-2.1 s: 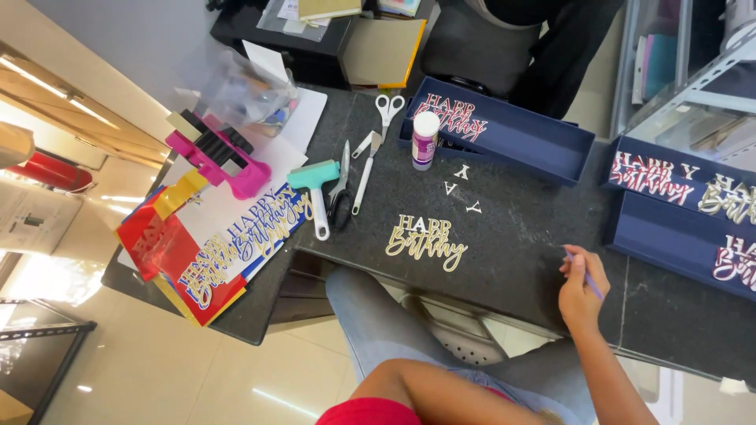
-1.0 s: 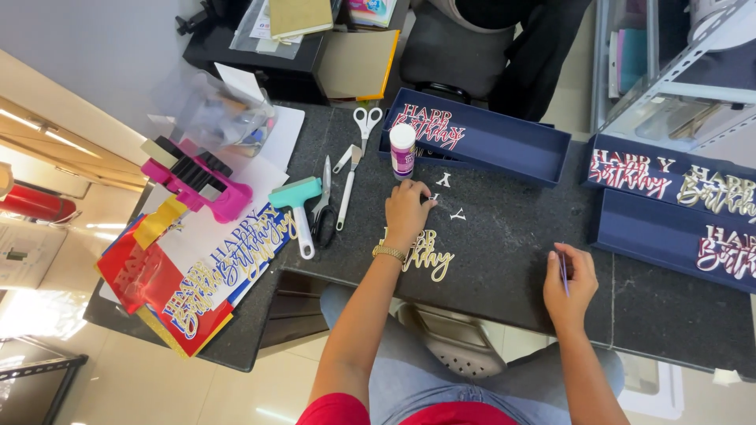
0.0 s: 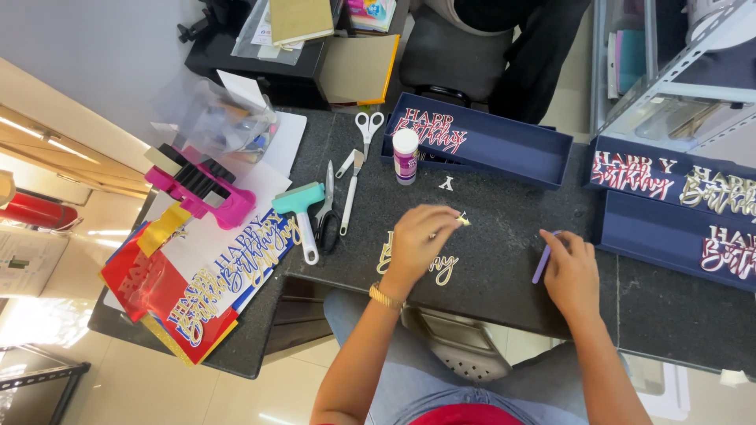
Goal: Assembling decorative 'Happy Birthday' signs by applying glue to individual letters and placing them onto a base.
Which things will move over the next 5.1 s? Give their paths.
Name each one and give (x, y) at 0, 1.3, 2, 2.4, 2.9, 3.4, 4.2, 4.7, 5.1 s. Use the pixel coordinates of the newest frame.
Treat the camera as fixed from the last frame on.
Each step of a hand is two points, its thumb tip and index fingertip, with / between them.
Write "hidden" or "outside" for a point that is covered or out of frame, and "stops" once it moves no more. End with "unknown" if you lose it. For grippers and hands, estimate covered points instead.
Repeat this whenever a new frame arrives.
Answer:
purple glue bottle: (405, 156) (404, 156) (418, 175) (507, 192) (662, 369) (672, 375) (664, 381) stops
small cut-out letter A: (462, 218) hidden hidden (391, 215) (515, 328) (535, 338) (527, 333) (520, 333) (518, 331)
left hand: (456, 223)/(459, 227) (370, 181)/(371, 176) (391, 190)/(394, 185) (388, 213)/(392, 203) (523, 337)/(515, 318) (541, 350)/(533, 327) (531, 345)/(526, 324) (526, 344)/(518, 327) (524, 340)/(517, 324)
right hand: (555, 255)/(544, 234) (401, 172)/(423, 145) (405, 181)/(420, 164) (484, 195)/(509, 176) (678, 391)/(707, 340) (703, 397)/(719, 339) (686, 402)/(709, 345) (676, 400)/(704, 348) (685, 404)/(708, 356)

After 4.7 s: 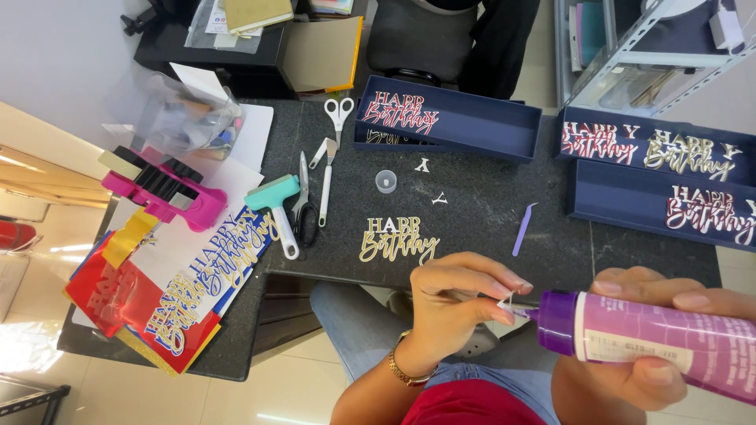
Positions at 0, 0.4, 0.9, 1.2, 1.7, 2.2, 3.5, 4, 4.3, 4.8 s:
purple tweezers: (522, 230) (522, 230) (522, 230) (522, 230) (522, 230) (522, 230) (522, 230) (519, 214) (537, 228) (535, 336)
purple glue bottle: (650, 338) (649, 337) (653, 325) (649, 321) (644, 330) (622, 300) (384, 165) stops
small cut-out letter A: (508, 303) (506, 302) (515, 306) (515, 304) (513, 300) (462, 290) (367, 289) (392, 269) (430, 293) (498, 322)
left hand: (514, 314)/(506, 299) (512, 311)/(504, 296) (517, 319)/(509, 301) (519, 318)/(512, 302) (515, 314)/(508, 295) (467, 292)/(463, 279) (361, 291)/(366, 279) (377, 268)/(390, 263) (421, 294)/(433, 280) (500, 335)/(490, 316)
right hand: (660, 351)/(682, 300) (668, 355)/(686, 306) (675, 347)/(703, 293) (669, 339)/(697, 291) (676, 354)/(693, 293) (664, 331)/(652, 269) (387, 183)/(414, 145) (520, 224)/(531, 224) (530, 237)/(552, 224) (534, 322)/(546, 329)

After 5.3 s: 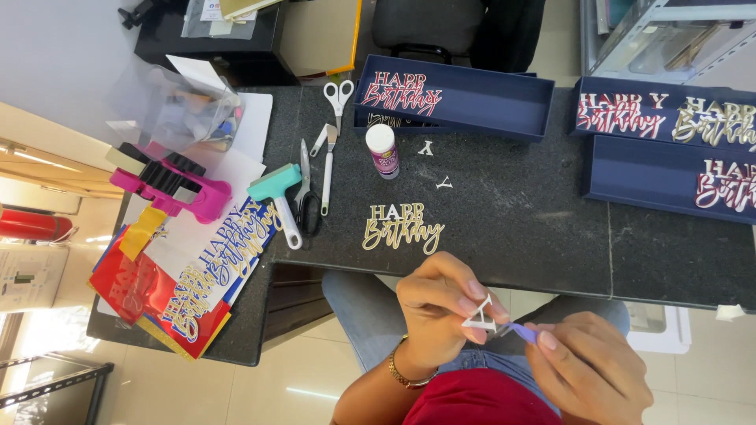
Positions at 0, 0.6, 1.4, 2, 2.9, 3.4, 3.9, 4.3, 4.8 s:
purple tweezers: (529, 335) (520, 329) (536, 272) (516, 265) (474, 261) (473, 260) (473, 260) (487, 266) (465, 266)
small cut-out letter A: (481, 316) (476, 310) (522, 243) (503, 235) (455, 238) stops
left hand: (478, 333)/(472, 315) (473, 326)/(467, 309) (387, 278)/(387, 270) (385, 250)/(366, 224) (452, 259)/(442, 237) (451, 258)/(451, 236) stops
right hand: (530, 322)/(540, 329) (528, 311)/(536, 325) (533, 286)/(542, 274) (521, 275)/(520, 271) (477, 266)/(476, 265) (474, 266)/(473, 263) (474, 266)/(473, 263) (479, 268)/(485, 267) (469, 258)/(465, 248)

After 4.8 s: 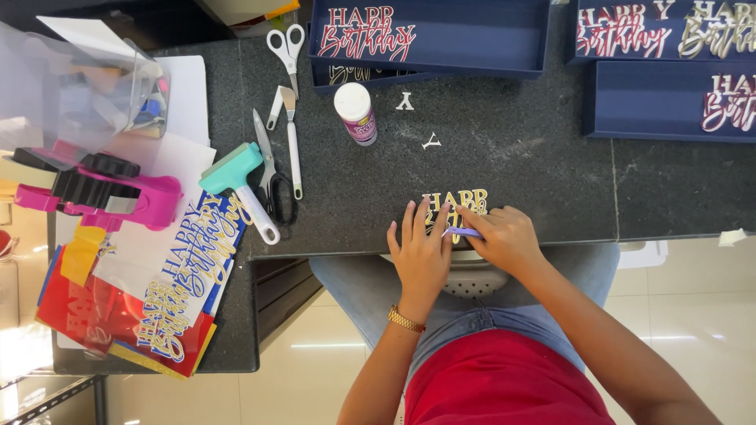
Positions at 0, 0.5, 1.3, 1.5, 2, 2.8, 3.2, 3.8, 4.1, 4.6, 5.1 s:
purple tweezers: (465, 233) (463, 233) (464, 229) (460, 229) (454, 213) (557, 205) (579, 218) (525, 249) (536, 242) (627, 273) (614, 245)
small cut-out letter A: (449, 202) (449, 202) (449, 202) (449, 202) (449, 202) (449, 202) (449, 202) (449, 202) (455, 191) (502, 217) (540, 261)
gold Happy Birthday sign: (457, 216) (457, 216) (457, 216) (457, 216) (457, 216) (457, 216) (457, 216) (457, 216) (468, 207) (532, 235) (541, 273)
left hand: (450, 228)/(447, 204) (451, 230)/(446, 204) (451, 227)/(447, 206) (450, 227)/(448, 205) (449, 226)/(445, 210) (498, 251)/(456, 199) (492, 252)/(463, 198) (470, 254)/(425, 204) (456, 261)/(412, 219) (500, 225)/(503, 221) (540, 269)/(542, 266)
right hand: (468, 222)/(463, 212) (466, 224)/(460, 210) (467, 223)/(460, 211) (465, 222)/(452, 205) (472, 217)/(449, 198) (550, 195)/(539, 179) (557, 205)/(542, 193) (493, 247)/(485, 251) (498, 238)/(495, 241) (592, 274)/(569, 263) (552, 258)/(545, 252)

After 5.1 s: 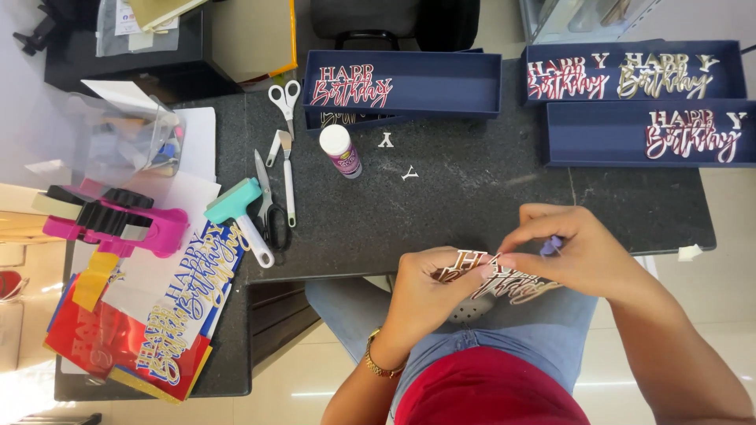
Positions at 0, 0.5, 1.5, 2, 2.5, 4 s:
purple tweezers: (550, 247) (547, 243) (537, 247) (535, 245) (585, 220) (547, 267)
small cut-out letter A: (487, 261) (493, 259) (489, 258) (490, 256) (488, 251) (453, 243)
gold Happy Birthday sign: (496, 276) (501, 282) (495, 277) (496, 275) (495, 272) (477, 243)
left hand: (488, 268)/(491, 267) (487, 266)/(491, 265) (487, 269)/(485, 256) (485, 268)/(483, 251) (478, 260)/(479, 243) (462, 249)/(448, 245)
right hand: (501, 261)/(496, 257) (498, 251)/(494, 256) (499, 253)/(489, 247) (499, 246)/(490, 246) (515, 219)/(512, 214) (516, 274)/(490, 233)

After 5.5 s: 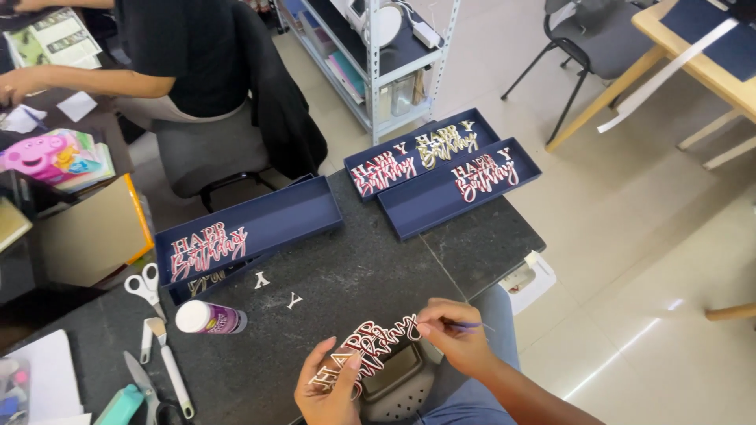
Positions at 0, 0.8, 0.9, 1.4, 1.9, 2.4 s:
purple tweezers: (465, 327) (452, 318) (451, 318) (456, 313) (353, 202) (315, 179)
small cut-out letter A: (341, 360) (345, 351) (346, 351) (309, 282) (276, 221) (269, 204)
gold Happy Birthday sign: (364, 352) (367, 345) (367, 345) (371, 330) (298, 229) (282, 209)
left hand: (356, 355)/(333, 340) (361, 349)/(341, 335) (361, 349)/(341, 334) (314, 349)/(315, 319) (310, 360)/(315, 350) (315, 361)/(318, 353)
right hand: (417, 324)/(418, 327) (411, 326)/(411, 324) (409, 323)/(407, 324) (418, 312)/(414, 311) (323, 212)/(329, 218) (305, 188)/(308, 196)

